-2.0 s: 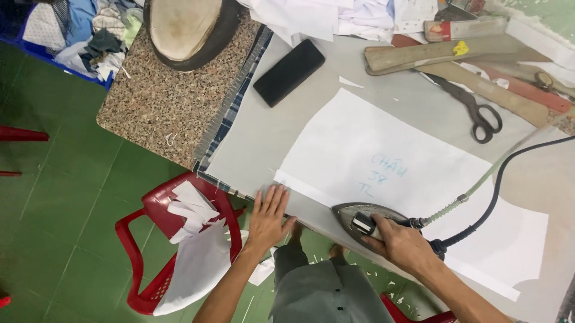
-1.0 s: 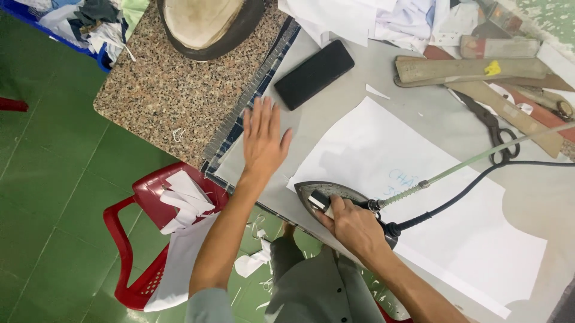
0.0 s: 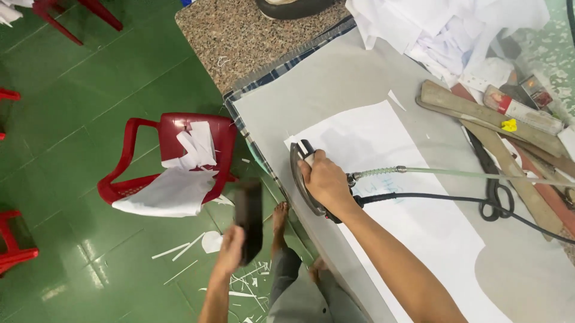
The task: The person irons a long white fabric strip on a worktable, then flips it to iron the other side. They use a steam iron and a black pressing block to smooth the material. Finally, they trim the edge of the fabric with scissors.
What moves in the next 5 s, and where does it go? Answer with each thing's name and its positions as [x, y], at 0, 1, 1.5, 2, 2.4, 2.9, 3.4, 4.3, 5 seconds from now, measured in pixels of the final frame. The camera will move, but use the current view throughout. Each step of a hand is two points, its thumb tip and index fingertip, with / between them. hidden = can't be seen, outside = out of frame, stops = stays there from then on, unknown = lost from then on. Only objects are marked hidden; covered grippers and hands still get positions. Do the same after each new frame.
steam iron: [316, 179] [284, 131] [283, 111] [389, 180] [367, 236] outside outside outside [396, 216]
black pressing block: [248, 221] [338, 217] [334, 204] [299, 142] [302, 147] [361, 245] [393, 297] outside [311, 110]
left hand: [238, 228]/[241, 227] [343, 232]/[361, 218] [332, 222]/[359, 208] [289, 158]/[316, 145] [291, 159]/[319, 147] [345, 254]/[377, 246] [374, 304]/[408, 298] outside [314, 127]/[319, 107]
right hand: [302, 160]/[315, 167] [262, 122]/[280, 120] [260, 107]/[278, 99] [373, 175]/[392, 161] [339, 234]/[355, 222] outside outside outside [382, 206]/[395, 197]

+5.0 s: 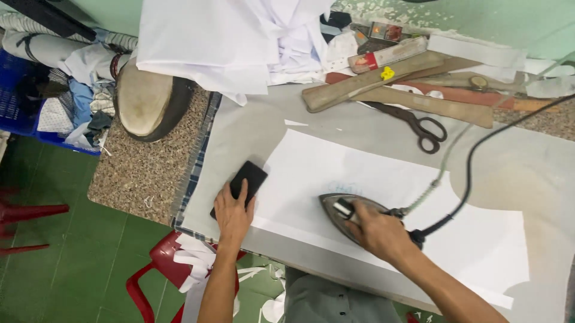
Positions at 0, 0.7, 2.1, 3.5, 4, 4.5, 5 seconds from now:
steam iron: [364, 220] [292, 165] [417, 183] [564, 247] outside outside [435, 183]
black pressing block: [240, 189] [269, 208] [314, 142] [413, 198] [500, 219] [339, 162] [278, 157]
left hand: [254, 197]/[245, 180] [275, 223]/[282, 207] [322, 156]/[326, 137] [407, 214]/[429, 205] [502, 238]/[517, 223] [347, 170]/[344, 151] [290, 163]/[279, 150]
right hand: [347, 222]/[353, 203] [266, 179]/[279, 163] [413, 159]/[424, 172] [565, 222]/outside outside outside [421, 167]/[432, 161]

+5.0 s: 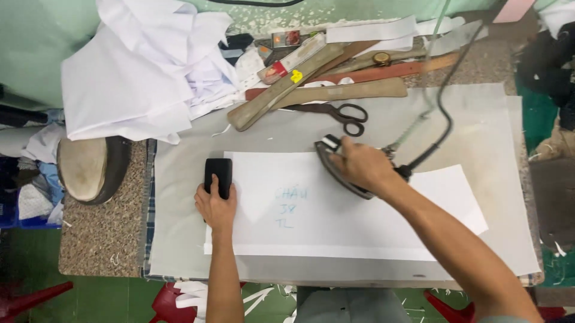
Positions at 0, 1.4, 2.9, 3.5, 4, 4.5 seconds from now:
steam iron: [352, 168] [494, 218] [324, 244] [492, 253] outside outside
black pressing block: [217, 184] [290, 182] [212, 226] [358, 236] [457, 223] [344, 206]
left hand: [231, 185]/[216, 177] [306, 195]/[306, 176] [218, 244]/[219, 213] [371, 259]/[378, 226] [479, 244]/[479, 211] [370, 222]/[353, 198]
right hand: [333, 157]/[346, 147] [489, 197]/[507, 204] [297, 269]/[305, 249] [476, 253]/[486, 243] outside [564, 230]/outside

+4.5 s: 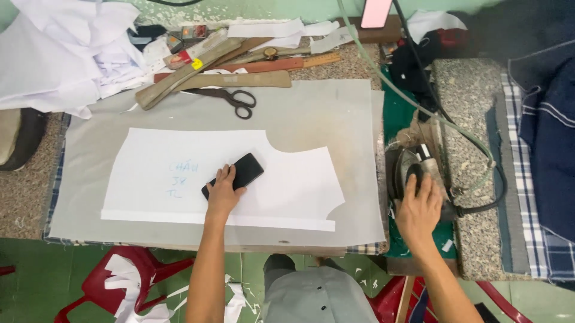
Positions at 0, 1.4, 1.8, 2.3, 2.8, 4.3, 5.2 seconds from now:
black pressing block: [233, 178] [139, 175] stops
large black scissors: [221, 94] [386, 216] [383, 262] [363, 230] [358, 230] [351, 215] [347, 204]
left hand: [244, 188]/[233, 167] [318, 197]/[297, 177] [336, 220]/[330, 204] [340, 204]/[340, 197] stops
right hand: [398, 199]/[414, 176] [387, 248]/[379, 245] [392, 289]/[386, 288] [370, 253]/[365, 249] [361, 254]/[367, 253] [353, 242]/[353, 252] [349, 230]/[348, 239]

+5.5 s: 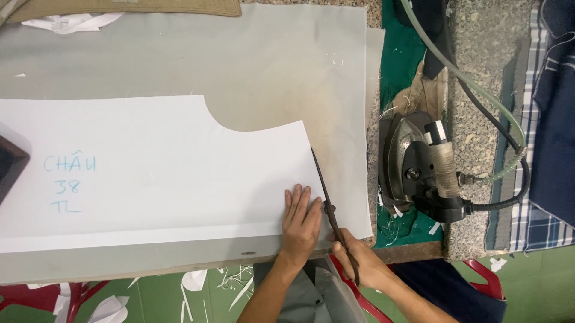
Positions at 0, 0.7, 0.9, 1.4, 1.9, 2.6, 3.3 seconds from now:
black pressing block: [11, 165] [11, 165] [11, 165] [11, 165] [11, 165] outside outside
large black scissors: [332, 211] [327, 197] [328, 197] [324, 185] [357, 175] [201, 180] [133, 200]
left hand: [319, 205]/[321, 200] [321, 207]/[321, 200] [320, 207]/[320, 200] [319, 208]/[320, 201] [320, 204]/[318, 198] outside outside
right hand: [333, 243]/[329, 248] [326, 230]/[326, 234] [330, 230]/[325, 233] [323, 217]/[322, 221] [353, 199]/[342, 204] [194, 224]/[213, 205] [122, 241]/[151, 223]

